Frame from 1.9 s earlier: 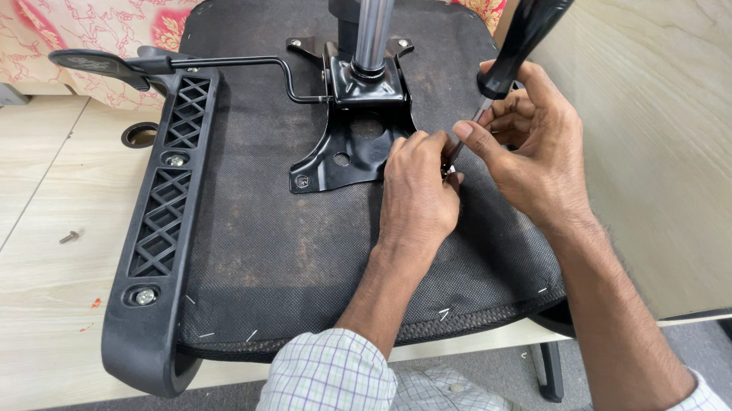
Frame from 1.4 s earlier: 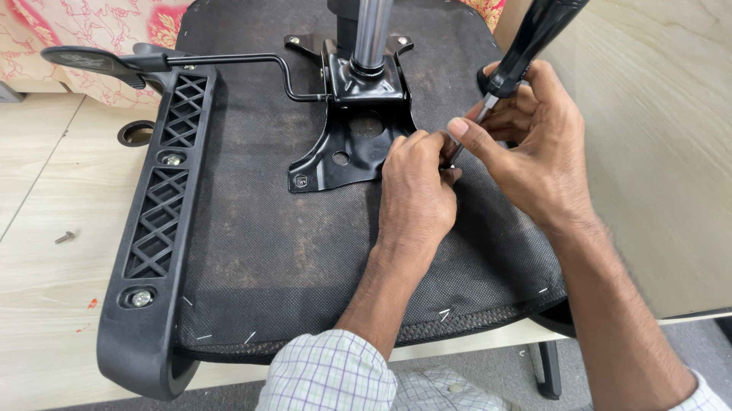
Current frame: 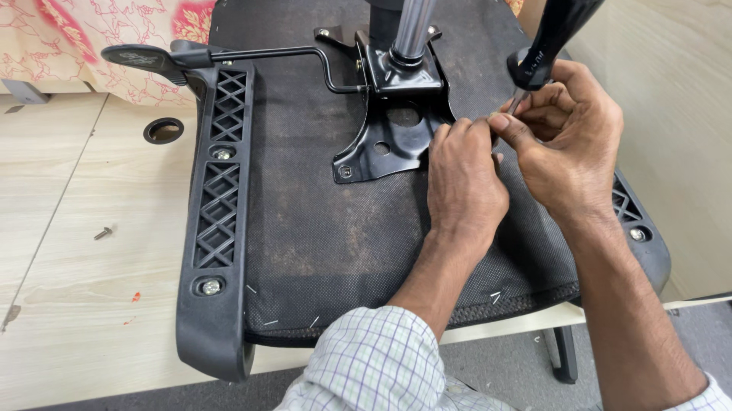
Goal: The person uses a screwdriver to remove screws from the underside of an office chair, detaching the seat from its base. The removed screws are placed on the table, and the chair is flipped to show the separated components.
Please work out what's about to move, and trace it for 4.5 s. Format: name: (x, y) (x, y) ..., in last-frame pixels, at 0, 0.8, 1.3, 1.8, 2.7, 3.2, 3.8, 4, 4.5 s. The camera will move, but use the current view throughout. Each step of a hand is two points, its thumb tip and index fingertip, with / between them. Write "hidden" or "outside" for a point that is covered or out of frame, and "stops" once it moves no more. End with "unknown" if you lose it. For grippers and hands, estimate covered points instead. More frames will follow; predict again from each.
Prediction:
black-handled screwdriver: (534, 64) (535, 62) (545, 64) (541, 66) (564, 71) (556, 68) (565, 62) (575, 68) (565, 72)
left hand: (497, 155)/(494, 134) (508, 157)/(497, 151) (514, 164)/(494, 149) (510, 163)/(493, 152) (512, 162)/(493, 157) (513, 166)/(494, 161) (513, 164)/(494, 163) (511, 162)/(493, 162) (512, 163)/(491, 157)
right hand: (497, 115)/(522, 79) (502, 115)/(518, 108) (512, 110)/(511, 101) (514, 114)/(504, 107) (510, 114)/(517, 115) (518, 116)/(526, 99) (516, 110)/(526, 100) (521, 117)/(529, 102) (523, 122)/(533, 87)

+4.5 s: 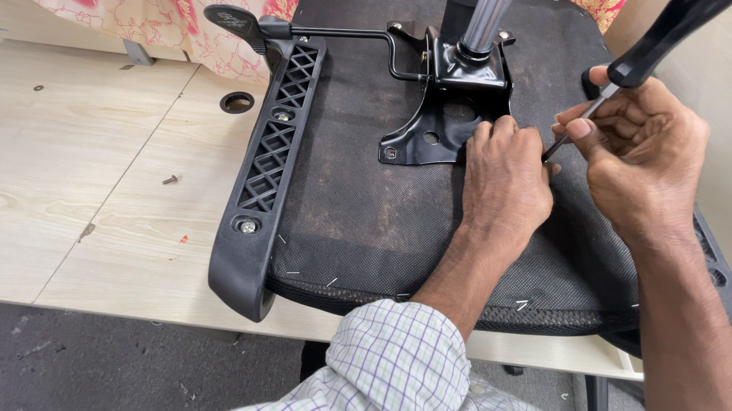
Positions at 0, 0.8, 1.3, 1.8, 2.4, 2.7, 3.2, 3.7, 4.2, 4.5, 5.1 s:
black-handled screwdriver: (630, 69) (614, 64) (603, 62) (606, 61) (593, 69) (607, 70) (637, 70) (634, 67) (628, 64) (631, 69) (616, 63)
right hand: (574, 119)/(592, 83) (560, 111)/(573, 102) (561, 106)/(557, 102) (555, 109)/(556, 104) (548, 112)/(554, 106) (562, 111)/(563, 102) (568, 111)/(575, 107) (576, 116)/(597, 86) (571, 114)/(583, 92) (565, 110)/(584, 100) (566, 111)/(575, 97)

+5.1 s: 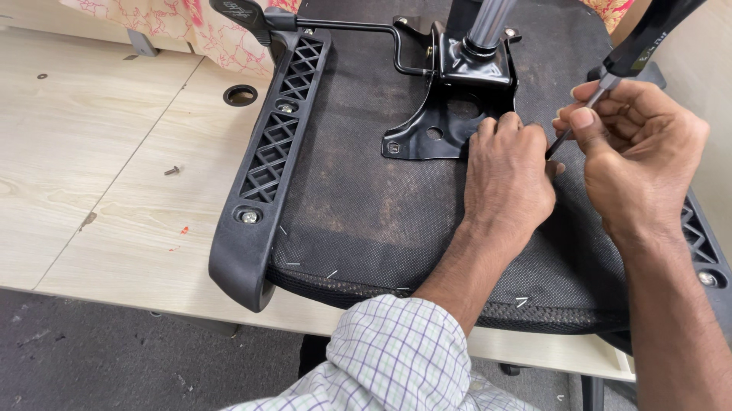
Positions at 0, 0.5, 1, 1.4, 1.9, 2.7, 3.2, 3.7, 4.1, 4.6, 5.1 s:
black-handled screwdriver: (626, 59) (620, 62) (640, 59) (642, 66) (624, 56) (644, 53) (644, 52) (613, 49) (638, 44) (655, 50) (659, 60)
left hand: (562, 168)/(538, 162) (564, 168)/(540, 161) (562, 169)/(541, 152) (558, 166)/(542, 151) (562, 167)/(541, 147) (564, 168)/(542, 151) (565, 166)/(545, 148) stops
right hand: (574, 107)/(583, 94) (563, 111)/(578, 107) (583, 110)/(577, 96) (566, 110)/(575, 106) (574, 112)/(573, 96) (569, 112)/(590, 97) (576, 115)/(585, 99) (567, 112)/(585, 104) (587, 108)/(588, 100) (598, 112)/(588, 104) (597, 113)/(588, 105)

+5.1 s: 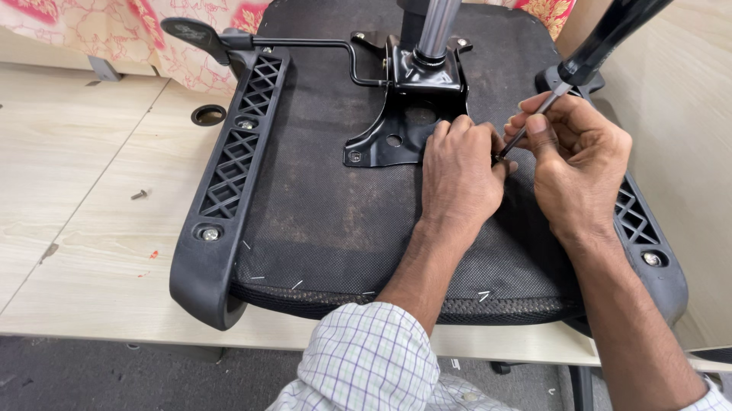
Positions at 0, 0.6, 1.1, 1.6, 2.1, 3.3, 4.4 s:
black-handled screwdriver: (578, 67) (582, 65) (590, 72) (593, 79) (595, 81) (580, 66) (559, 59)
right hand: (533, 116)/(525, 110) (520, 110)/(530, 107) (522, 113)/(532, 113) (522, 115)/(531, 121) (524, 117)/(533, 122) (521, 124)/(539, 78) (513, 106)/(526, 106)

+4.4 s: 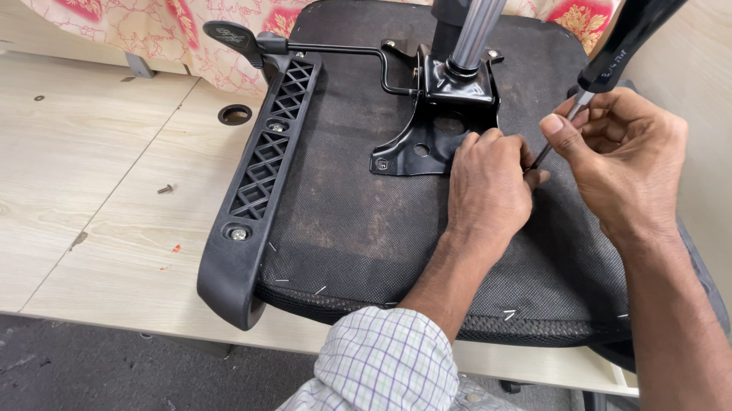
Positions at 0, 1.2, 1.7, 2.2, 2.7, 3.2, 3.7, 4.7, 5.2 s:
black-handled screwdriver: (602, 72) (624, 83) (621, 73) (616, 85) (621, 82) (642, 105) (630, 87) (624, 91) (636, 85)
right hand: (548, 118)/(562, 119) (564, 118)/(595, 77) (569, 120)/(614, 56) (562, 122)/(594, 74) (580, 117)/(626, 40) (568, 108)/(593, 95) (568, 120)/(612, 68) (583, 121)/(599, 70) (584, 116)/(626, 62)

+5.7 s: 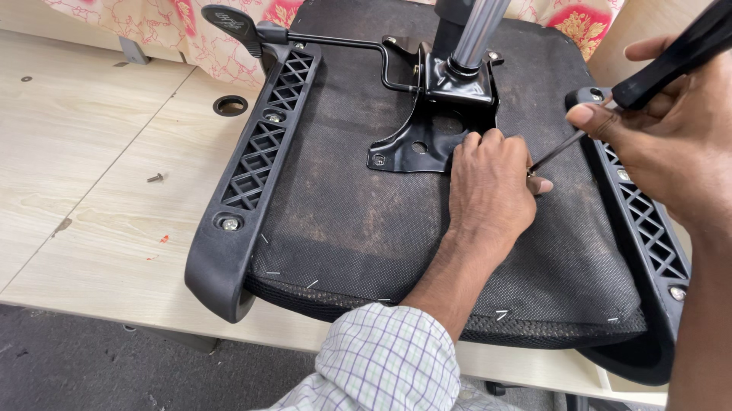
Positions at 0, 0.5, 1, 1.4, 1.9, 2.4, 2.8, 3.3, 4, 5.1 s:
black-handled screwdriver: (636, 91) (638, 87) (625, 75) (610, 71) (610, 83) (606, 76) (646, 59) (603, 65) (389, 19) (228, 97)
small silver screw: (530, 174) (531, 169) (531, 173) (530, 172) (526, 170) (526, 169) (511, 158) (454, 140) (246, 62) hidden
left hand: (536, 180)/(524, 174) (550, 179)/(523, 175) (535, 180)/(526, 167) (548, 180)/(525, 168) (545, 175)/(522, 162) (537, 177)/(516, 162) (529, 162)/(513, 158) (493, 139)/(482, 141) (231, 62)/(260, 71) (175, 193)/(175, 195)
right hand: (580, 114)/(641, 66) (594, 112)/(664, 50) (580, 99)/(644, 38) (582, 93)/(666, 37) (559, 101)/(617, 49) (568, 99)/(616, 42) (601, 83)/(678, 31) (559, 66)/(648, 16) (367, 33)/outside (198, 87)/(228, 89)

